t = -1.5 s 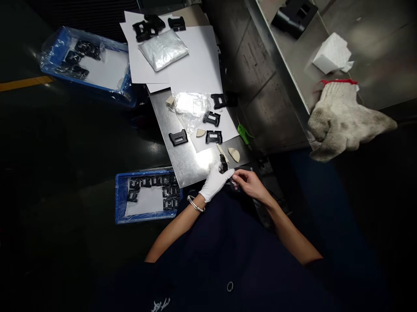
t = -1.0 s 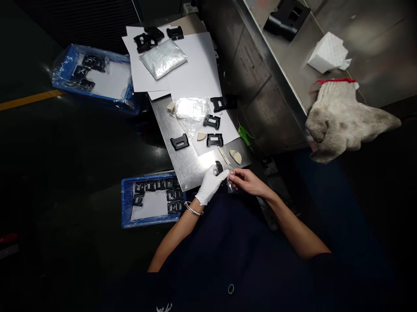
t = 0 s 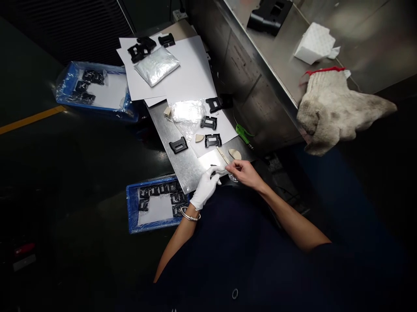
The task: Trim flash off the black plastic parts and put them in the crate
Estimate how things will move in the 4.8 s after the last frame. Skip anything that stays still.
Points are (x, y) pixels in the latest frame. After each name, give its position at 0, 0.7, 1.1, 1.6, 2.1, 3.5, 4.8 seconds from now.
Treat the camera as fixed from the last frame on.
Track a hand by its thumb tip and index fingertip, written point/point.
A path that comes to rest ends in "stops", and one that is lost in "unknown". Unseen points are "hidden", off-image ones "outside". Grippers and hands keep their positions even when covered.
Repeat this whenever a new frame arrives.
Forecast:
black plastic buckle part: (214, 172) (215, 169) (216, 167) (223, 169) (207, 163) (210, 180) (206, 184)
small clear plastic bag: (230, 173) (229, 179) (231, 183) (235, 185) (222, 169) (223, 182) (208, 186)
left hand: (220, 173)/(222, 168) (224, 168)/(226, 173) (225, 169)/(223, 176) (232, 174)/(227, 183) (218, 166)/(214, 173) (213, 187)/(210, 174) (209, 194)/(208, 189)
right hand: (225, 166)/(232, 173) (223, 175)/(232, 178) (225, 178)/(231, 181) (228, 177)/(232, 180) (232, 165)/(233, 170) (219, 167)/(220, 168) (205, 192)/(207, 194)

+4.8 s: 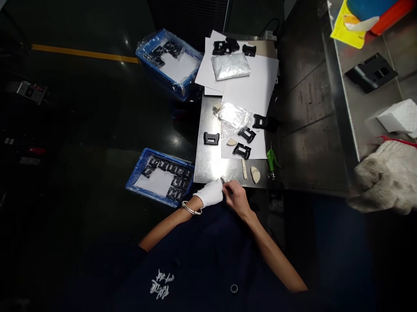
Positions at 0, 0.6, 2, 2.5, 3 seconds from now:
black plastic buckle part: (223, 182) (201, 187) (200, 223) (194, 211) hidden
small clear plastic bag: (225, 185) (204, 188) (205, 211) (201, 204) hidden
left hand: (222, 192)/(222, 188) (202, 193)/(207, 187) (206, 220)/(204, 216) (201, 211)/(202, 205) unknown
right hand: (223, 188)/(223, 191) (202, 192)/(202, 194) (206, 220)/(205, 223) (203, 213)/(202, 216) (182, 220)/(180, 224)

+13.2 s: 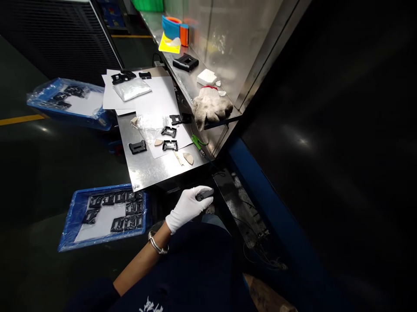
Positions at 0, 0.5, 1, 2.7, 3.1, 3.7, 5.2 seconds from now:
black plastic buckle part: (205, 194) (178, 174) (127, 148) (139, 144) (137, 142) (134, 141) (130, 141)
trimming knife with pale handle: (179, 158) (179, 158) (179, 158) (150, 124) (148, 122) (151, 133) (138, 123)
left hand: (212, 198)/(212, 191) (183, 177)/(184, 172) (129, 156)/(122, 158) (128, 141)/(130, 143) (128, 139)/(132, 142) (138, 141)/(138, 137) (135, 141)/(133, 139)

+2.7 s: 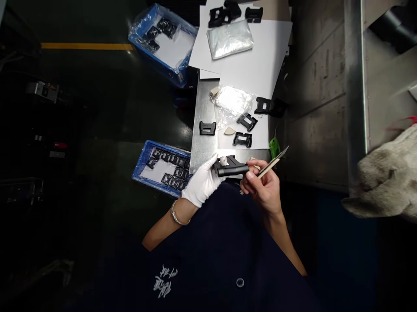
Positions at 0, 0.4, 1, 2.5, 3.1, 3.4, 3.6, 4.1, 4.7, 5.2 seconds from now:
black plastic buckle part: (233, 168) (232, 165) (229, 162) (226, 164) (222, 169) (222, 170) (223, 169) (224, 171) (224, 173) (226, 174)
trimming knife with pale handle: (272, 164) (272, 160) (260, 169) (258, 160) (266, 165) (266, 165) (267, 164) (267, 167) (269, 169) (270, 171)
left hand: (219, 152)/(221, 157) (220, 150)/(223, 156) (235, 167)/(234, 157) (233, 168)/(230, 161) (234, 172)/(234, 165) (234, 173)/(233, 165) (234, 173)/(233, 164) (235, 174)/(235, 166) (234, 175)/(235, 169) (235, 176)/(235, 171)
right hand: (248, 172)/(248, 163) (248, 169)/(248, 161) (261, 175)/(256, 166) (255, 161)/(248, 159) (236, 172)/(234, 167) (236, 173)/(234, 169) (237, 171)/(235, 168) (236, 171)/(235, 167) (236, 174)/(237, 172) (236, 172)/(238, 172)

